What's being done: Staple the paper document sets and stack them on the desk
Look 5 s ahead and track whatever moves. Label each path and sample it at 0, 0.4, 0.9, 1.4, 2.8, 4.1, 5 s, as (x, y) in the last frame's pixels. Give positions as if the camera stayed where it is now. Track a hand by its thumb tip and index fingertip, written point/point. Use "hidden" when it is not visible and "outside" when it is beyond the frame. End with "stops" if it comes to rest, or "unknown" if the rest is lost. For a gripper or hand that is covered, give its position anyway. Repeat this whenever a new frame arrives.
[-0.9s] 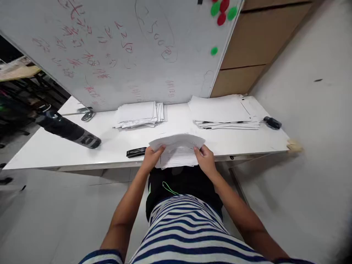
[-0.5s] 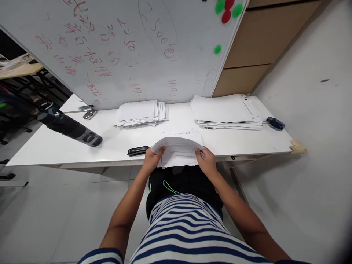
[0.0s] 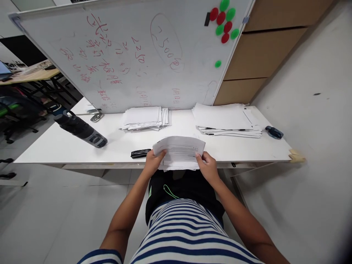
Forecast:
paper set with dense text: (179, 148) (179, 148) (178, 148) (178, 164) (166, 158) (174, 156) (179, 154)
left hand: (166, 151)/(165, 150) (166, 151)/(165, 149) (167, 151)/(165, 150) (148, 156)/(146, 149) (153, 141)/(151, 141) (142, 146)/(144, 154) (142, 147)/(144, 153)
right hand: (197, 155)/(196, 157) (198, 153)/(197, 156) (197, 156)/(197, 161) (194, 162)/(191, 161) (177, 160)/(174, 158) (191, 157)/(187, 153) (200, 149)/(203, 144)

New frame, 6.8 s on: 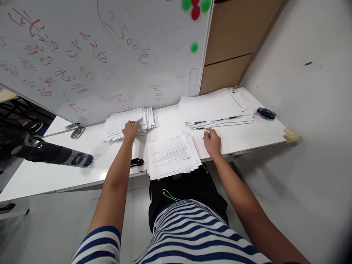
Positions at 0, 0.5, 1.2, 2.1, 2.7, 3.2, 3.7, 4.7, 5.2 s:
black stapler: (135, 162) (135, 162) (135, 162) (135, 162) (135, 162) (135, 162) (135, 162) (128, 167) (127, 169)
paper set with table and oval stamp: (127, 120) (131, 121) (159, 153) (169, 153) (166, 154) (162, 156) (166, 161) (164, 171) (157, 169)
left hand: (137, 122)/(137, 123) (136, 121)/(135, 124) (123, 150)/(125, 146) (145, 164)/(144, 159) (139, 165)/(141, 157) (154, 168)/(151, 162) (153, 169)/(151, 166) (135, 165)/(133, 160) (137, 166)/(134, 161)
right hand: (206, 131)/(205, 129) (206, 132)/(205, 129) (201, 180)/(188, 148) (189, 159)/(186, 153) (187, 156)/(185, 151) (181, 164)/(176, 159) (184, 162)/(181, 159) (177, 172)/(175, 169) (168, 171)/(167, 164)

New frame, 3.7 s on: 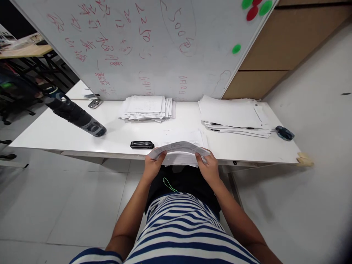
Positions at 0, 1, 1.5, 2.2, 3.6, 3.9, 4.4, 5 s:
paper set with table and oval stamp: (179, 148) (173, 158) (167, 154) (168, 151) (179, 150) (179, 147) (181, 147) (181, 145)
left hand: (166, 152)/(165, 149) (146, 145)/(145, 140) (149, 146)/(147, 141) (153, 131)/(149, 129) (144, 137)/(144, 144) (144, 137)/(144, 144) (144, 137)/(145, 144) (140, 136)/(141, 138)
right hand: (197, 154)/(194, 150) (187, 161)/(184, 158) (180, 158)/(178, 152) (181, 153)/(179, 148) (199, 152)/(195, 150) (198, 151)/(195, 149) (202, 150)/(205, 143) (211, 144)/(218, 137)

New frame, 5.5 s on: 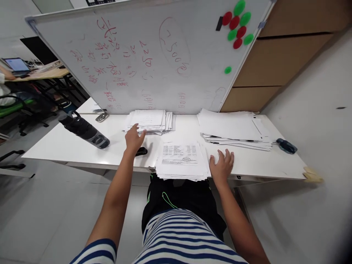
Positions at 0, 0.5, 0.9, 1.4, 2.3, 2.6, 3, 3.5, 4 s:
paper set with printed list: hidden (149, 116) (149, 116) (150, 116) (150, 116) (150, 115) (154, 114) (176, 145) (178, 159)
left hand: (145, 130)/(139, 124) (158, 124)/(155, 123) (156, 122)/(155, 124) (153, 120)/(154, 125) (157, 125)/(153, 120) (155, 123)/(154, 122) (151, 119)/(152, 122) (152, 149)/(158, 142) (155, 159)/(158, 150)
right hand: (213, 156)/(218, 151) (214, 156)/(218, 150) (214, 156)/(217, 150) (214, 155)/(218, 150) (214, 156)/(217, 151) (214, 155)/(217, 151) (214, 155)/(217, 151) (198, 161)/(194, 149) (194, 160)/(195, 154)

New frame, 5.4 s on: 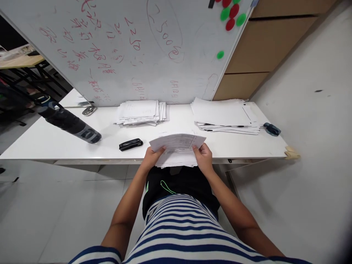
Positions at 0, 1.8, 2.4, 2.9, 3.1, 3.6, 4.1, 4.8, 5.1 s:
paper set with printed list: (178, 143) (153, 155) (154, 155) (151, 156) (154, 155) (175, 151) (176, 147) stops
left hand: (166, 149)/(165, 145) (139, 128)/(140, 129) (145, 131)/(141, 129) (127, 128)/(132, 127) (128, 139)/(134, 142) (122, 139)/(128, 146) (122, 139)/(128, 146) (122, 139)/(128, 145) (142, 124)/(141, 127)
right hand: (194, 147)/(194, 145) (162, 154)/(161, 150) (160, 157)/(157, 154) (161, 158)/(159, 160) (165, 154)/(161, 155) (188, 152)/(186, 149) (187, 148)/(188, 147) (207, 143)/(210, 139) (207, 142)/(209, 139)

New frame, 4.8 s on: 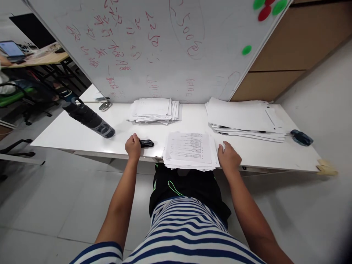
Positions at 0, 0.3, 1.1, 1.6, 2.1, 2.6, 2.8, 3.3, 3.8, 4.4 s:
paper set with sparse text: hidden (154, 106) (152, 106) (152, 105) (154, 99) (193, 135) (189, 145) (185, 143) (187, 144) (189, 147)
left hand: (134, 135)/(139, 141) (155, 122)/(153, 124) (158, 111)/(157, 109) (162, 112)/(154, 107) (156, 103)/(156, 109) (170, 144)/(181, 134) (151, 149)/(169, 139) (173, 148)/(172, 142) (174, 146)/(173, 142) (174, 152)/(171, 148)
right hand: (221, 146)/(225, 142) (222, 145)/(224, 141) (222, 144)/(223, 141) (222, 144)/(222, 141) (222, 144)/(221, 141) (212, 149)/(204, 139) (209, 149)/(203, 146) (202, 149)/(200, 147) (206, 150)/(204, 151) (210, 152)/(209, 156)

